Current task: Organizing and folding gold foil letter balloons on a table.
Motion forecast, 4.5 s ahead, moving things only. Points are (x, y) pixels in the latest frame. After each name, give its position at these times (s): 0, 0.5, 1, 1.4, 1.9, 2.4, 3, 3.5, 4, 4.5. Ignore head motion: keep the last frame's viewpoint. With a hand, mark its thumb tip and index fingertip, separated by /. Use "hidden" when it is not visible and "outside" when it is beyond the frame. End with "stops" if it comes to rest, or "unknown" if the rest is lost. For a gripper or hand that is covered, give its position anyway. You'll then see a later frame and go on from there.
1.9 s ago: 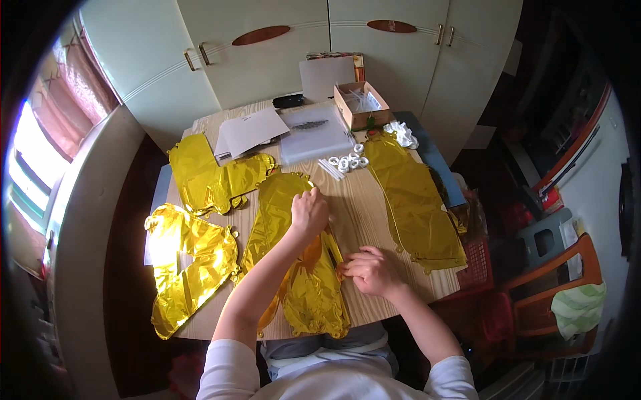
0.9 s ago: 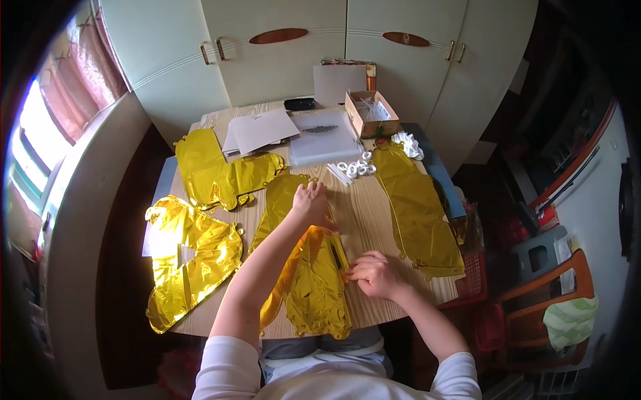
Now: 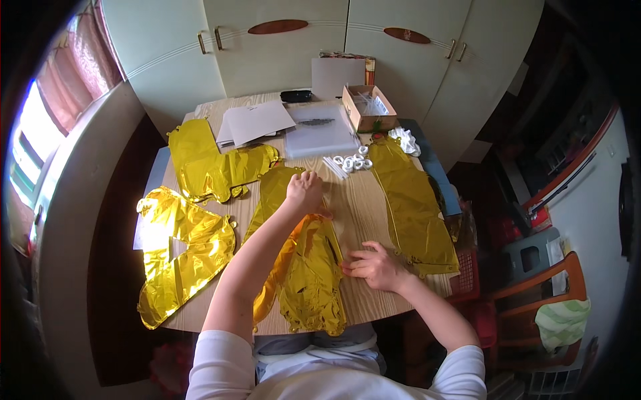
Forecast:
gold foil letter balloon with two legs: (306, 252) (304, 250) (304, 251) (303, 254) (313, 250) (318, 247) (305, 249) (298, 249) stops
left hand: (329, 219)/(316, 182) (322, 192)/(307, 163) (295, 216)/(286, 190) (279, 292)/(273, 253) (295, 282)/(288, 243) (302, 281)/(298, 242) (291, 285)/(284, 245) (243, 307)/(220, 281) (249, 333)/(260, 338) (251, 331)/(261, 338)
right hand: (359, 270)/(348, 272) (358, 273)/(348, 274) (362, 279)/(355, 282) (355, 248)/(354, 228) (345, 241)/(347, 219) (345, 240)/(347, 217) (325, 246)/(326, 222) (321, 253)/(322, 226) (323, 256)/(323, 226) unknown

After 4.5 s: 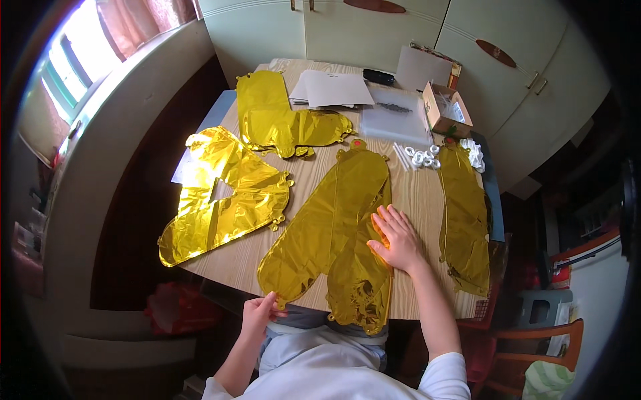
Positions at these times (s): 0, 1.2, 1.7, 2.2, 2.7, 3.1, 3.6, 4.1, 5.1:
gold foil letter balloon with two legs: (346, 228) (357, 233) stops
left hand: (273, 294)/(280, 304) (363, 308)/(357, 303) (339, 241)/(337, 207) (344, 242)/(344, 202) (342, 248)/(342, 200) (339, 259)/(346, 206) (342, 255)/(350, 208) (341, 258)/(351, 208) (342, 251)/(354, 208)

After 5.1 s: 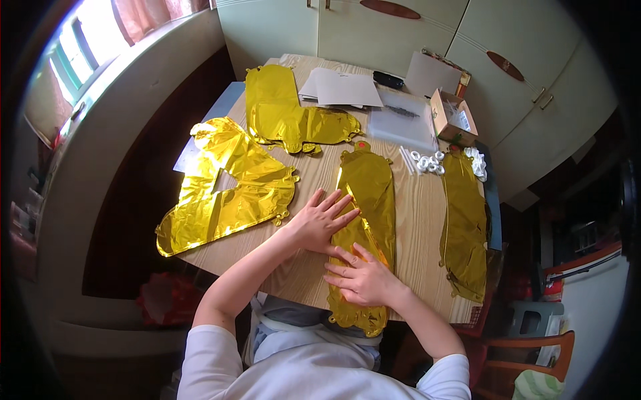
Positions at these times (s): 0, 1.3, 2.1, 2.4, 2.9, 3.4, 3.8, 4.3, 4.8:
left hand: (343, 251)/(358, 208) (345, 225)/(338, 171) (336, 233)/(339, 171) unknown

